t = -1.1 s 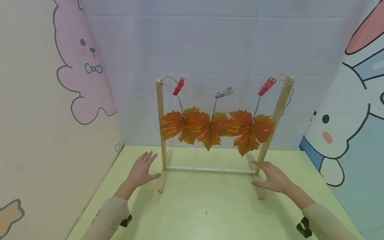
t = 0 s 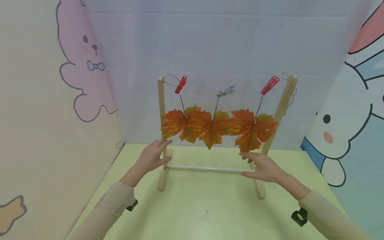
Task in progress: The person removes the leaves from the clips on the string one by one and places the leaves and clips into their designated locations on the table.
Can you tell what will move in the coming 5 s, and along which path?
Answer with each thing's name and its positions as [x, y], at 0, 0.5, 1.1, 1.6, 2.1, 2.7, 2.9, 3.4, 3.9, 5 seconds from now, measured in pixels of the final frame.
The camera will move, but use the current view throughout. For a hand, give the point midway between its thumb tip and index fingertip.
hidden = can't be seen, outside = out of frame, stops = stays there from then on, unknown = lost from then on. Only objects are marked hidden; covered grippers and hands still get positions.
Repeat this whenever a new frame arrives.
left hand: [170, 150] [173, 138] [173, 123] [173, 109] [177, 102] [181, 101] stops
right hand: [239, 164] [237, 156] [235, 149] [234, 144] [229, 133] [219, 123] [216, 117] [207, 107] [196, 96] [186, 80]

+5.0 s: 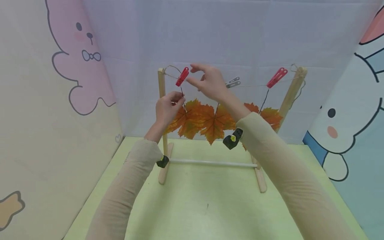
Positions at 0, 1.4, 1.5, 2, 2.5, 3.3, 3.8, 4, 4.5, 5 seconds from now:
orange maple leaf: [187, 119] [185, 118] [184, 119] [182, 120] [178, 123] [168, 136] [162, 147] [161, 151] [159, 158] [158, 166]
red clothespin: [182, 77] [184, 76] [185, 75] [188, 71] [193, 75] [208, 95] [217, 108] [219, 113] [224, 126] [233, 140]
left hand: [183, 97] [183, 98] [182, 99] [181, 101] [178, 105] [170, 117] [165, 129] [164, 133] [162, 136] [161, 142]
right hand: [187, 72] [186, 72] [187, 71] [190, 67] [196, 73] [211, 93] [218, 107] [221, 112] [228, 126] [236, 139]

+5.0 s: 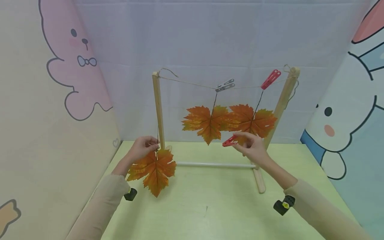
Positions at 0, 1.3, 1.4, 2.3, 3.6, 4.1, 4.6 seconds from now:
orange maple leaf: [155, 169] [149, 187] [149, 188] [146, 199] [147, 199] [147, 202] [147, 203]
red clothespin: [229, 141] [249, 166] [249, 167] [248, 178] [248, 184] stops
left hand: [158, 145] [157, 163] [157, 164] [154, 174] [157, 178] stops
right hand: [232, 141] [250, 166] [250, 166] [249, 179] [249, 183] stops

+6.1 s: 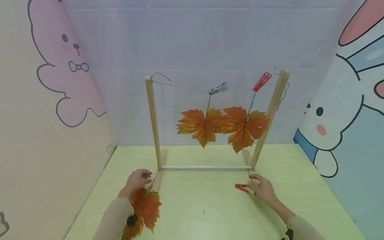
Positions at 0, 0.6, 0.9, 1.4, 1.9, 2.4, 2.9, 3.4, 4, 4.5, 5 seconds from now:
left hand: [150, 178] [152, 171] [155, 169] [161, 168] [166, 167] [169, 161] [175, 153] [182, 138] [191, 123] [203, 109] [205, 104]
right hand: [248, 180] [249, 173] [247, 171] [244, 168] [241, 160] [236, 152] [231, 142] [232, 125] [231, 103] [231, 88] [226, 83]

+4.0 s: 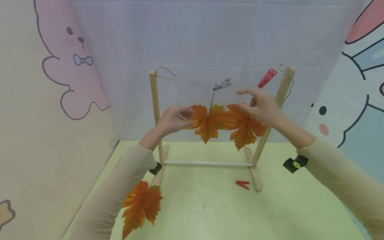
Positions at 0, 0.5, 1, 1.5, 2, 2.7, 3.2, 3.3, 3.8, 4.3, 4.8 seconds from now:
orange maple leaf: [208, 121] [208, 121] [208, 121] [209, 121] [209, 121] [207, 123] [205, 125] [204, 125] [198, 129] [191, 134] [185, 142]
gray clothespin: [223, 85] [223, 85] [223, 85] [222, 85] [222, 84] [222, 84] [222, 81] [222, 80] [221, 80] [222, 83] [225, 92]
left hand: [194, 119] [206, 105] [208, 101] [213, 101] [214, 102] [213, 103] [210, 105] [209, 105] [201, 108] [195, 111] [191, 119]
right hand: [235, 100] [235, 84] [230, 79] [226, 81] [226, 80] [226, 80] [228, 77] [228, 76] [227, 78] [226, 80] [228, 91]

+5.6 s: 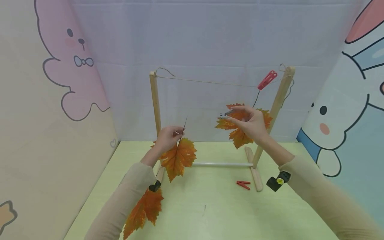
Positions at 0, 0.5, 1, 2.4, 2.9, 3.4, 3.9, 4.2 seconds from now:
orange maple leaf: [177, 155] [175, 165] [172, 172] [166, 193] [165, 197] [166, 201] stops
gray clothespin: [226, 115] [229, 127] [232, 138] [236, 163] [232, 170] [232, 178] [231, 182] [229, 185]
left hand: [183, 132] [181, 141] [178, 148] [174, 164] [173, 169] [173, 174] stops
right hand: [229, 114] [232, 126] [235, 138] [237, 162] [234, 170] [234, 178] [233, 182] [230, 184]

